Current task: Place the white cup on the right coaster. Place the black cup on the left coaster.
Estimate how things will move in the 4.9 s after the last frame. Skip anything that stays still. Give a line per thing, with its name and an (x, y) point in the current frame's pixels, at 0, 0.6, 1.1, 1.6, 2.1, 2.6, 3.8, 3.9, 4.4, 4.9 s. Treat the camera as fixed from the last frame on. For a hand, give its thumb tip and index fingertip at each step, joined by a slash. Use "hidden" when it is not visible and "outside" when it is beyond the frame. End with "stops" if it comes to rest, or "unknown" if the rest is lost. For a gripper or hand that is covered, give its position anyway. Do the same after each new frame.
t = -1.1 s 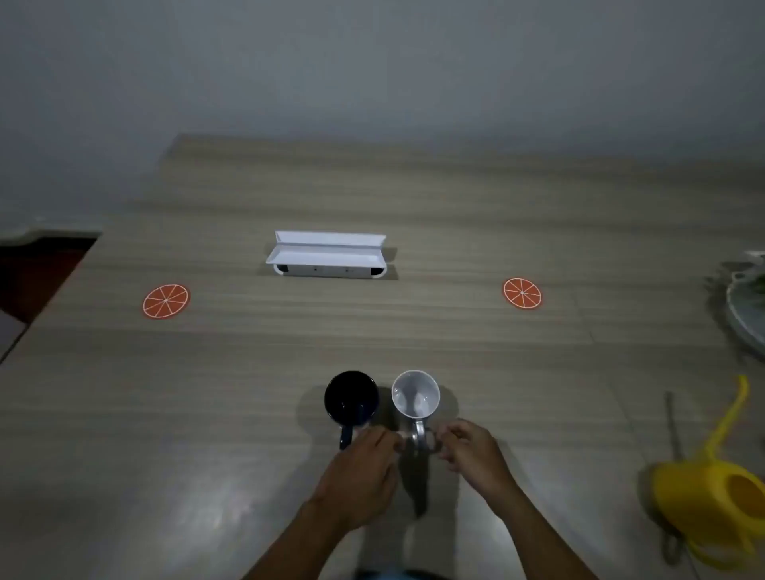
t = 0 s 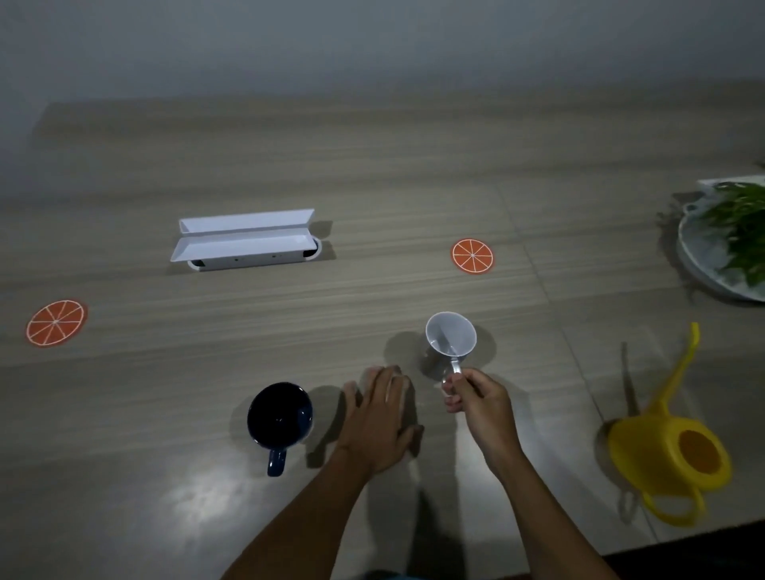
white cup: (449, 342) (484, 246) (484, 238) (484, 240) (484, 240) (484, 240) (484, 240) (484, 240) hidden hidden
black cup: (281, 419) (281, 419) (281, 419) (281, 419) (281, 419) (281, 419) (190, 411) (160, 401) (47, 337) (5, 304)
left hand: (418, 425)/(400, 372) (434, 344)/(406, 310) (433, 346)/(405, 313) (432, 344)/(405, 311) (390, 442)/(379, 401) (331, 503)/(330, 461) (145, 460)/(165, 459) (111, 453)/(135, 449) outside/(17, 380) outside
right hand: (455, 377)/(444, 384) (490, 273)/(480, 273) (489, 264)/(480, 261) (482, 303)/(483, 293) (422, 430)/(430, 396) (379, 487)/(410, 429) (255, 474)/(277, 420) (217, 466)/(243, 410) (167, 441)/(202, 389) (183, 440)/(207, 391)

